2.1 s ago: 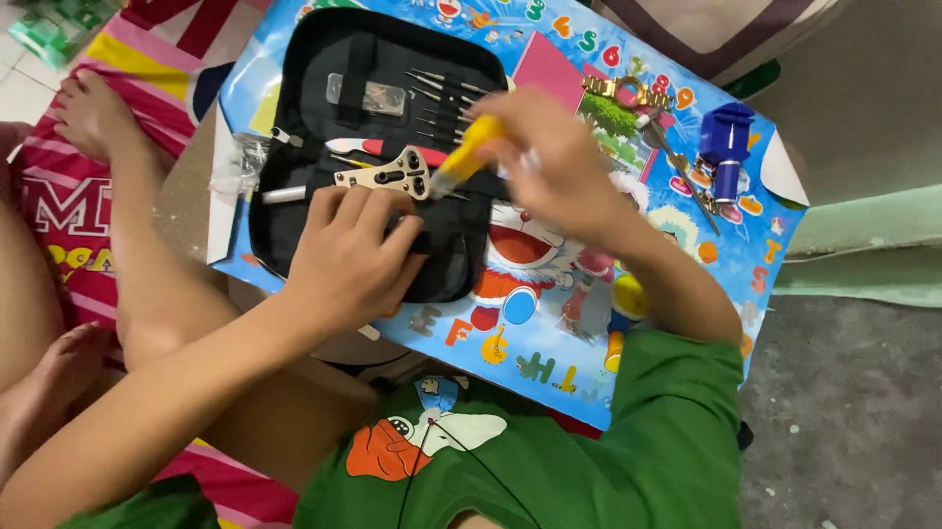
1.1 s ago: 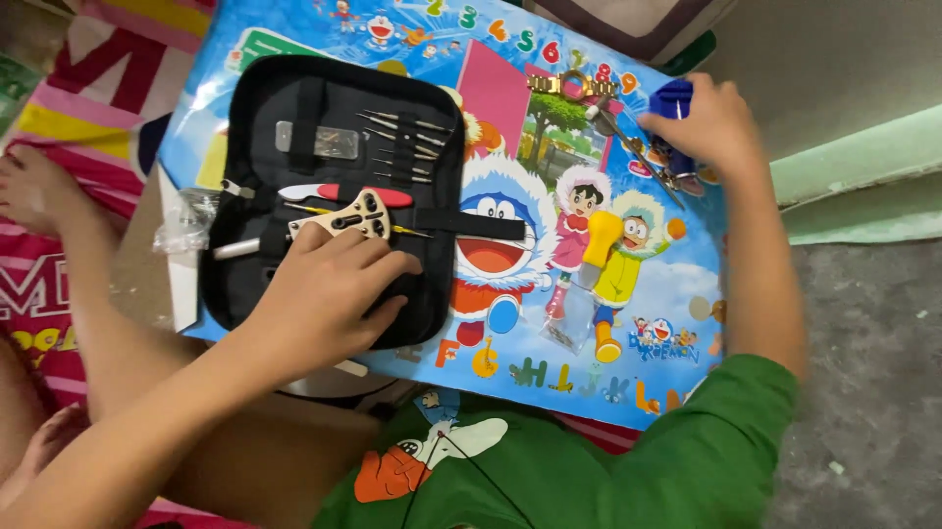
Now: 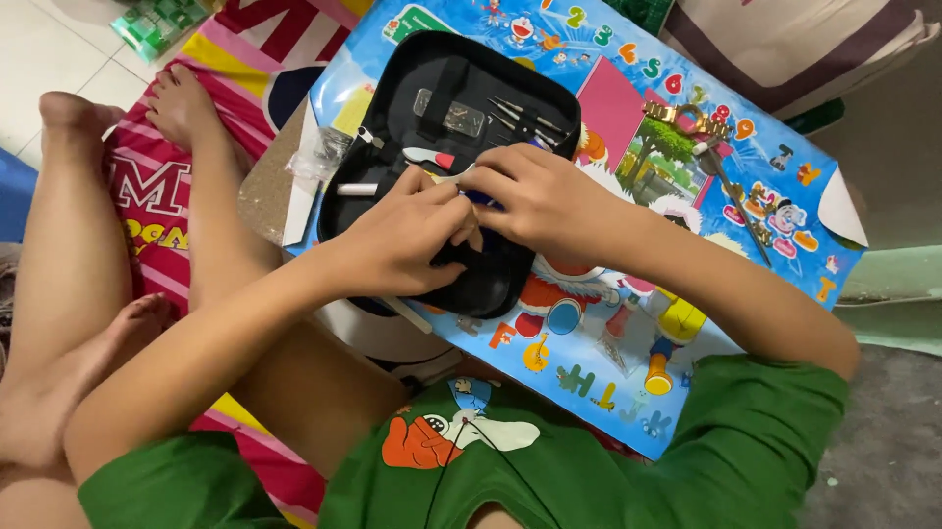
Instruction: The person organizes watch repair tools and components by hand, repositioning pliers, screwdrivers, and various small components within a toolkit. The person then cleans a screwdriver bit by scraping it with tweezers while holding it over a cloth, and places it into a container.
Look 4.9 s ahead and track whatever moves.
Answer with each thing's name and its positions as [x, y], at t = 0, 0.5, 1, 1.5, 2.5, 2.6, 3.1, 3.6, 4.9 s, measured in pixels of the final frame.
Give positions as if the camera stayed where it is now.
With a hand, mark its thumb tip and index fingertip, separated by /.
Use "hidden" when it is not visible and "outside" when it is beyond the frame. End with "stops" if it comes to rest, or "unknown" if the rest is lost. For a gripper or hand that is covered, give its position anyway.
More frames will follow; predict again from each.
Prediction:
black zippered tool case: [449, 165] [449, 165] [449, 165] [470, 180] [469, 179] [470, 179] [465, 176] [458, 178] [463, 173]
blue watch link remover: [480, 197] [496, 244] [504, 218] [480, 240] [494, 245] [496, 241] [488, 243] [475, 243] [477, 249]
left hand: [456, 270]/[456, 241] [458, 273]/[452, 237] [477, 272]/[461, 238] [483, 262]/[458, 229] [500, 242]/[480, 223] [501, 245]/[481, 224] [454, 244]/[456, 228] [393, 308]/[421, 226] [397, 299]/[422, 222]
right hand: [492, 209]/[475, 206] [507, 258]/[468, 226] [505, 203]/[514, 158] [484, 217]/[484, 158] [521, 215]/[521, 181] [527, 203]/[525, 177] [524, 194]/[512, 184] [519, 216]/[505, 192] [518, 245]/[511, 215]

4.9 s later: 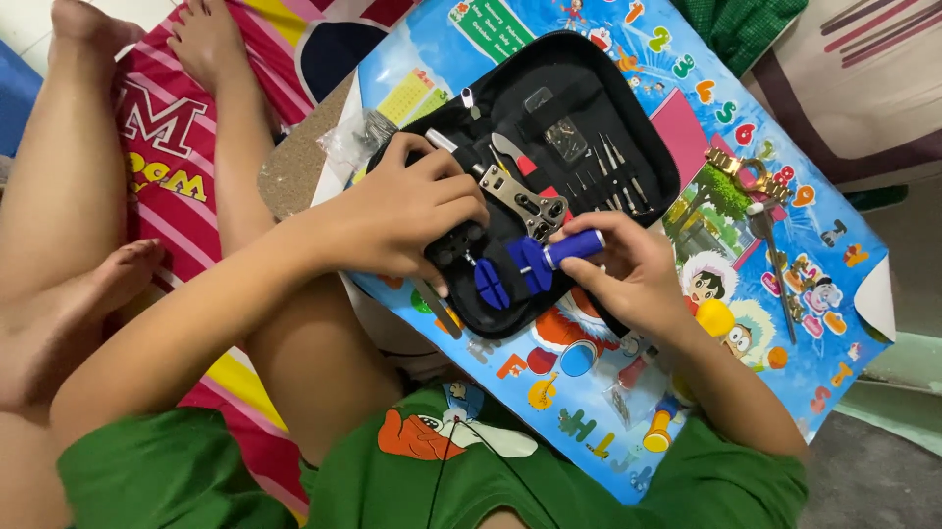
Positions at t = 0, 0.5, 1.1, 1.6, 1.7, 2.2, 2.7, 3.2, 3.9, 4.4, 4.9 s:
blue watch link remover: [533, 263] [511, 275] [504, 277] [515, 273] [514, 276] [505, 279] [511, 280] stops
left hand: [431, 293]/[476, 221] [433, 293]/[480, 219] [426, 298]/[477, 224] [429, 295]/[483, 228] [429, 297]/[483, 227] [426, 294]/[478, 231] [444, 284]/[459, 278] [493, 323]/[497, 287] [497, 280]/[500, 272] [507, 266]/[499, 259] [497, 288]/[495, 275]
right hand: [569, 262]/[568, 231] [544, 268]/[540, 241] [536, 274]/[547, 240] [573, 257]/[572, 229] [566, 270]/[566, 243] [557, 273]/[559, 247] [559, 278]/[555, 246] [570, 264]/[582, 211] [503, 307]/[519, 285] [514, 292]/[528, 294] [507, 305]/[530, 291]

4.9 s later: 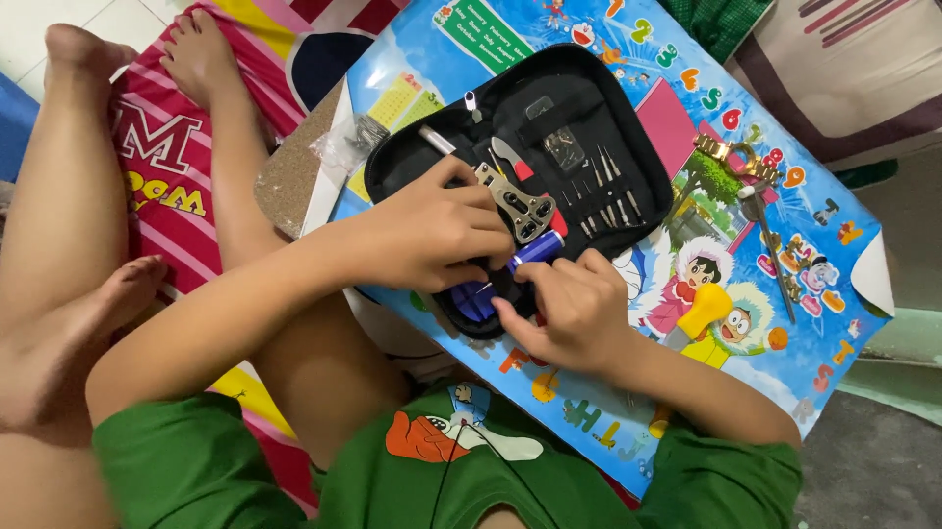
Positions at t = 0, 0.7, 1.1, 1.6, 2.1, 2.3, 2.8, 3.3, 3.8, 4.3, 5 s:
yellow-handled pry tool: [708, 307] [708, 307] [708, 307] [711, 299] [706, 313] [716, 231] [603, 120] [589, 111] stops
blue watch link remover: [508, 273] [520, 266] [517, 278] [550, 254] [560, 266] stops
left hand: [489, 275]/[485, 261] [511, 257]/[499, 254] [513, 258]/[507, 253] [499, 272]/[509, 260] [483, 249]/[537, 235] [465, 230]/[514, 217] [454, 215]/[497, 202] [557, 88]/[550, 71] [549, 69]/[546, 73] [571, 90]/[566, 82] [557, 87]/[548, 84]
right hand: [500, 291]/[521, 275] [507, 279]/[522, 257] [532, 258]/[541, 227] [725, 287]/[719, 255] [727, 310]/[719, 284] [734, 239]/[724, 224] [603, 136]/[625, 122] [592, 148]/[608, 103] [590, 154]/[605, 103] [577, 144]/[592, 100] [589, 139]/[605, 102]

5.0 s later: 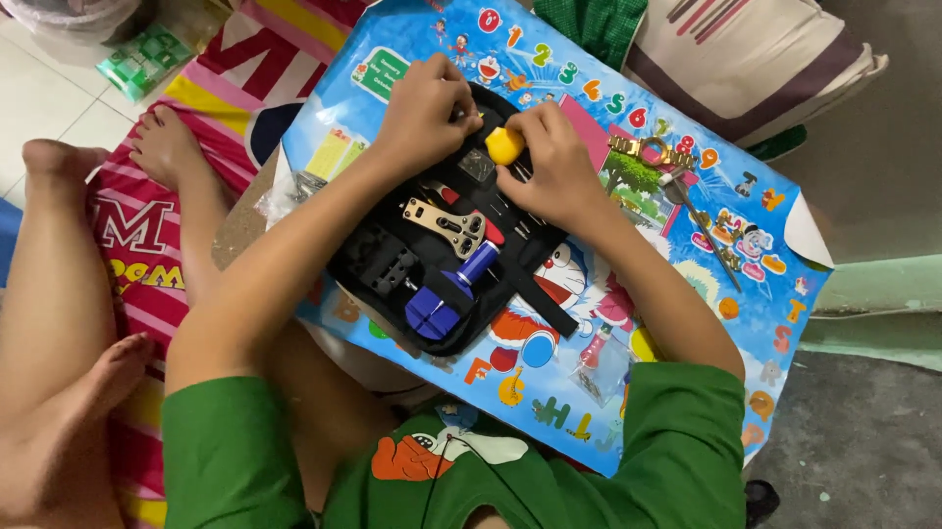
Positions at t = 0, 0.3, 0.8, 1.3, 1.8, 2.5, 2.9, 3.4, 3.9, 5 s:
black zippered tool case: [449, 217] [449, 217] [450, 216] [461, 187] [460, 196] stops
yellow-handled pry tool: [502, 143] [477, 116] stops
small clear packet of pins: [592, 376] [592, 376] [600, 375] [608, 374] [631, 319] [616, 167] [620, 176] [626, 189] stops
left hand: [473, 123]/[463, 122] [446, 153]/[431, 141] [396, 157]/[357, 154] [389, 154]/[363, 161] [385, 148]/[360, 143] [393, 136]/[377, 137] [408, 158]/[403, 144] [422, 175]/[415, 163] [426, 179]/[417, 169] [410, 168]/[391, 159]
right hand: [506, 165]/[509, 131] [529, 183]/[526, 143] [551, 404]/[551, 346] [601, 386]/[606, 363] [629, 327]/[642, 312] [595, 177]/[623, 163] [538, 154]/[569, 136] [506, 181]/[514, 168] [538, 208]/[543, 207] [689, 401]/[712, 360]

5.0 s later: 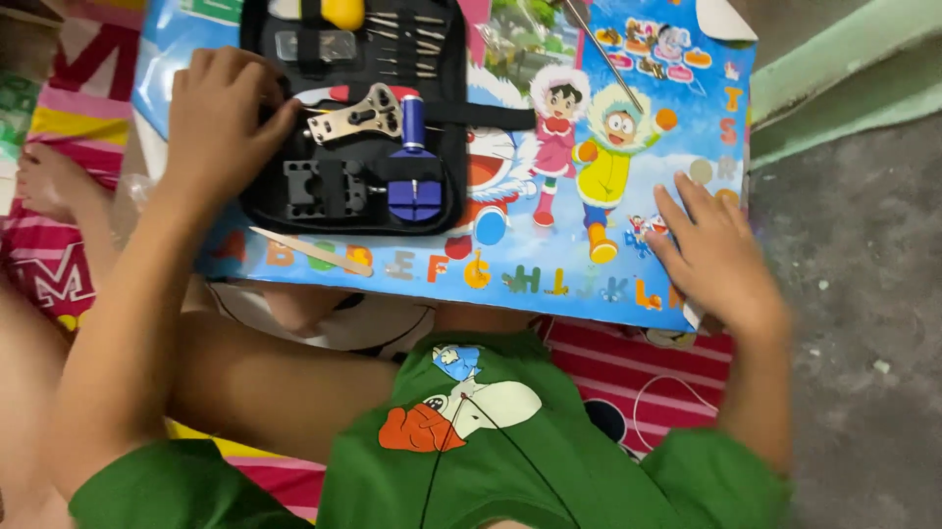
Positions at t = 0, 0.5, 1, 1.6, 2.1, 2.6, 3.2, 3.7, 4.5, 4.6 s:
black zippered tool case: [353, 100] [353, 100] [353, 100] [353, 100] [353, 100] [353, 100] [348, 114] [304, 45] outside outside
clear plastic bag of spring bars: [138, 191] hidden hidden [186, 189] [168, 199] [198, 174] [185, 142] [107, 98] [341, 133] [428, 148]
metal tweezers: [312, 251] [312, 251] [312, 251] [312, 251] [312, 251] [274, 230] [260, 227] [249, 225] [436, 182] [516, 156]
left hand: [293, 106]/[267, 102] [297, 108]/[271, 108] [302, 110]/[275, 109] [168, 160]/[154, 149] [203, 210]/[173, 175] [209, 195]/[176, 168] [187, 156]/[135, 107] [98, 103]/[70, 59] [346, 110]/[354, 111] [449, 161]/[453, 144]
right hand: [654, 239]/[664, 193] [566, 173]/[580, 120] [563, 166]/[577, 118] [301, 71]/[284, 39] [218, 187]/[204, 165] [296, 300]/[301, 291] [341, 254]/[324, 247] [292, 179]/[285, 179] [454, 195]/[432, 177] [540, 156]/[525, 148]

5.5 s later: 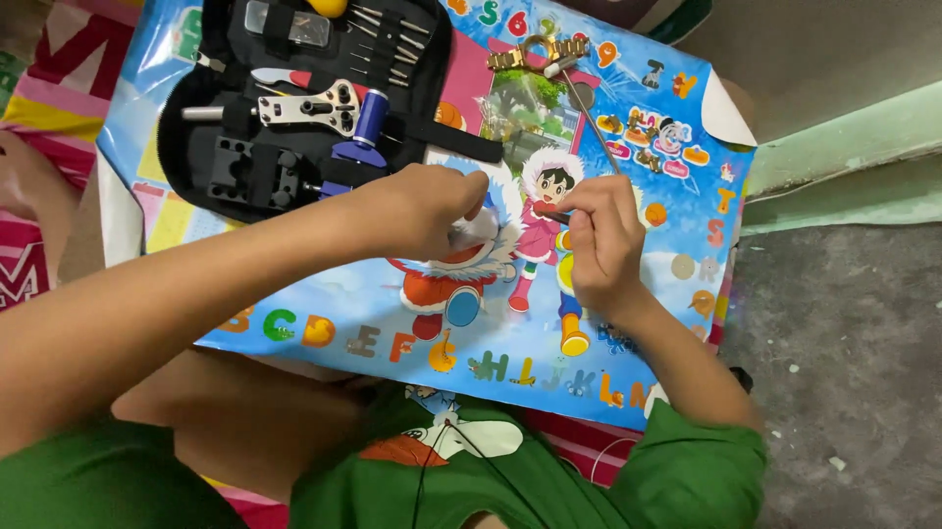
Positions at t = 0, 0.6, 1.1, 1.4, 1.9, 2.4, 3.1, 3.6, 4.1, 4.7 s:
black zippered tool case: [302, 96] [302, 96] [302, 96] [302, 96] [302, 96] [302, 96] [302, 96] [305, 117] [297, 71] [269, 43]
clear plastic bag of spring bars: [474, 228] [467, 228] [483, 214] [481, 208] [489, 202] [483, 207] [479, 204] hidden hidden hidden
metal tweezers: [551, 216] [542, 222] [551, 221] [558, 211] [564, 201] [563, 202] [558, 194] [500, 140] [470, 68] [498, 218]
pile of small metal spring bars: hidden hidden [491, 216] [477, 222] [485, 240] stops
left hand: [438, 247]/[465, 216] [440, 230]/[456, 223] [466, 198]/[460, 183] [478, 201]/[459, 180] [491, 200]/[480, 189] [480, 180]/[478, 185] [495, 190]/[516, 197] [366, 277]/[368, 257] [310, 204]/[337, 185] [366, 213]/[376, 187]
right hand: [586, 208]/[560, 215] [573, 228]/[557, 203] [574, 223]/[563, 188] [588, 206]/[579, 181] [590, 201]/[586, 183] [575, 199]/[573, 180] [568, 197]/[571, 180] [477, 164]/[480, 137] [480, 84]/[476, 76] [497, 219]/[499, 205]

